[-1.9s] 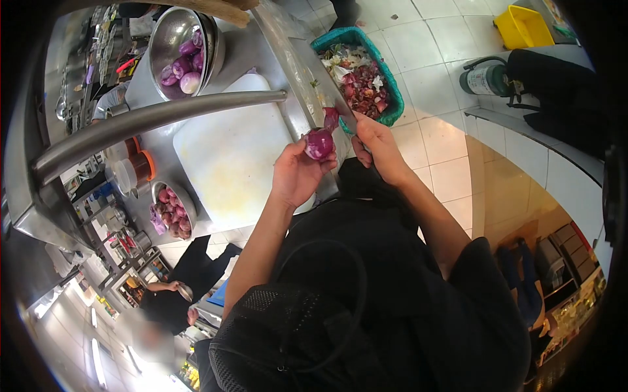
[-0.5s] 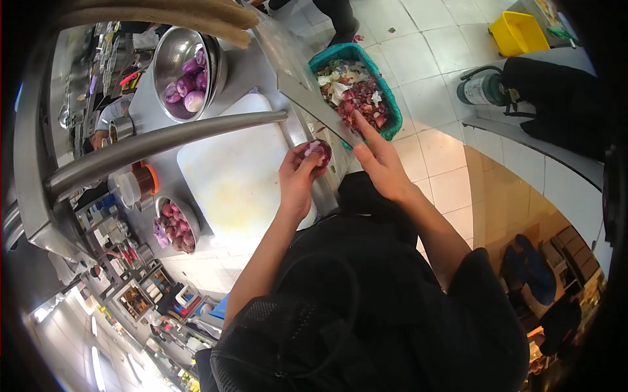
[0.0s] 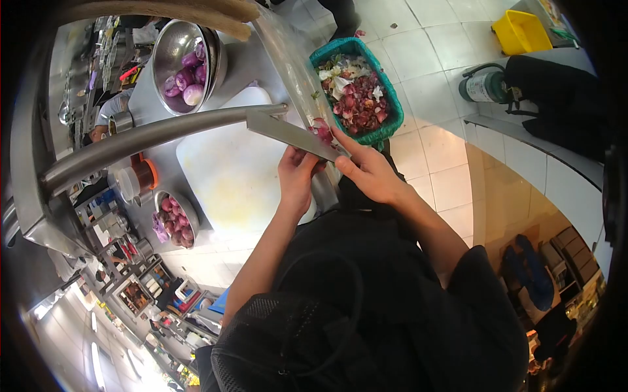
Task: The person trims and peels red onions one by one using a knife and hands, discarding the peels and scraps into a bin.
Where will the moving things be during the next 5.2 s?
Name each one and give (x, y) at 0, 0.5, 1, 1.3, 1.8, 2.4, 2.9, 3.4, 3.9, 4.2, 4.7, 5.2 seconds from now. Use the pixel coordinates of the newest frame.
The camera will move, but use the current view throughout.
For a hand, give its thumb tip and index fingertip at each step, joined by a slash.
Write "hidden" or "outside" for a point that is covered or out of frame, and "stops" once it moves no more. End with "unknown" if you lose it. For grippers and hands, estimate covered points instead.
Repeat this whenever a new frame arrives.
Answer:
steel cleaver: (299, 138) (308, 119) (321, 102) (317, 98) (332, 104) (304, 137) (303, 138) (307, 149) (288, 167) (287, 156) (343, 137) (270, 184)
red onion: (316, 160) (321, 151) (262, 160) (166, 126) (177, 63) stops
left hand: (315, 146)/(313, 139) (320, 150)/(316, 139) (252, 159)/(255, 143) (152, 132)/(151, 124) (233, 146)/(232, 142) (314, 127)/(312, 118) (308, 128)/(302, 115) (314, 142)/(315, 135) (289, 161)/(289, 150) (295, 168)/(302, 158) (311, 179)/(307, 150) (155, 208)/(147, 203)
right hand: (338, 160)/(338, 124) (346, 148)/(335, 132) (350, 131)/(357, 106) (349, 128)/(347, 106) (355, 134)/(376, 99) (353, 113)/(368, 94) (343, 115)/(350, 87) (349, 96)/(352, 85) (361, 126)/(369, 119) (329, 192)/(326, 157) (348, 179)/(344, 187) (297, 220)/(296, 202)

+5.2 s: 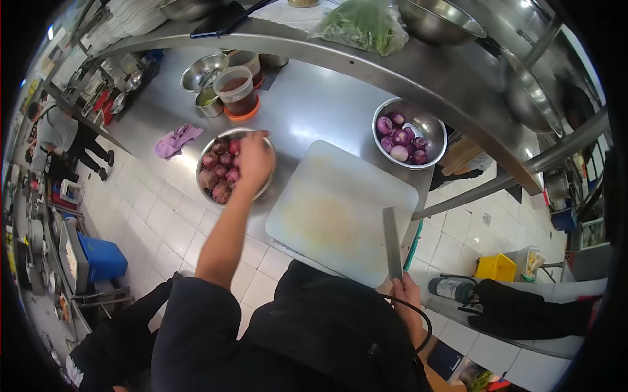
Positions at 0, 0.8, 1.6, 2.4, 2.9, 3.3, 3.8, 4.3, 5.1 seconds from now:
steel cleaver: (394, 247) (417, 254) (385, 244) (374, 211) (390, 228) (398, 237) (399, 242) (384, 215) (417, 244)
red onion: (245, 155) (341, 209) (363, 234) (363, 234) (346, 234) (376, 240) (377, 239) (377, 242) (370, 234)
left hand: (269, 144)/(267, 130) (347, 212)/(345, 200) (371, 238)/(363, 226) (368, 236)/(364, 225) (347, 239)/(348, 222) (378, 245)/(376, 231) (377, 245)/(377, 231) (376, 245)/(378, 232) (375, 237)/(372, 224)
right hand: (394, 279)/(394, 270) (410, 279)/(414, 273) (393, 277)/(392, 270) (373, 241)/(379, 229) (393, 258)/(397, 244) (405, 270)/(404, 257) (405, 272)/(405, 264) (386, 247)/(388, 236) (421, 269)/(423, 253)

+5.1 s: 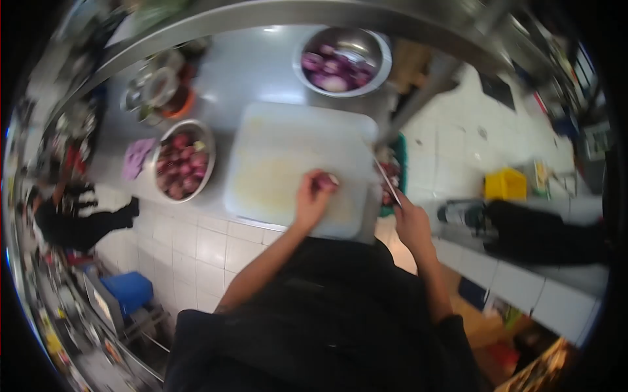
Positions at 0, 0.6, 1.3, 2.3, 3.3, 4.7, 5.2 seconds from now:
steel cleaver: (386, 178) (408, 179) (389, 197) (393, 199) (397, 191) (402, 180) (413, 173)
red onion: (325, 182) (390, 194) (402, 193) (402, 193) (405, 190) hidden (408, 200)
left hand: (330, 184)/(324, 170) (388, 196)/(389, 178) (399, 188)/(397, 181) (402, 189)/(399, 185) (401, 185)/(400, 181) (402, 198)/(398, 186) (408, 196)/(406, 184)
right hand: (398, 207)/(396, 188) (405, 205)/(412, 183) (404, 223)/(414, 190) (405, 221)/(420, 188) (412, 219)/(420, 187) (418, 211)/(414, 189) (430, 198)/(426, 186)

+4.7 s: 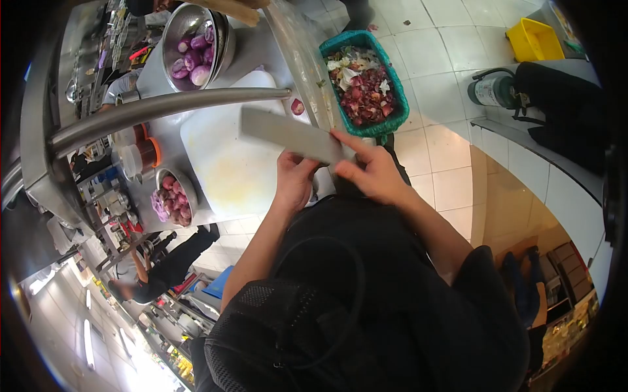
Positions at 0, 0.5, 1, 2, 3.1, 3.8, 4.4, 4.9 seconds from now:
steel cleaver: (294, 136) (320, 108) (290, 167) (293, 152) (309, 127) (310, 80) (299, 92) (305, 148)
red onion: hidden (328, 149) (325, 139) (323, 137) (319, 147) (293, 161) (264, 163) (268, 158)
left hand: (320, 150)/(317, 132) (318, 147)/(322, 126) (312, 140)/(319, 127) (316, 142)/(319, 129) (314, 146)/(315, 130) (280, 156)/(297, 140) (255, 162)/(268, 142) (257, 157)/(270, 138)
right hand: (330, 169)/(337, 126) (355, 134)/(364, 105) (327, 186)/(345, 116) (329, 179)/(345, 122) (338, 158)/(334, 128) (324, 113)/(352, 87) (310, 131)/(319, 111) (324, 165)/(317, 177)

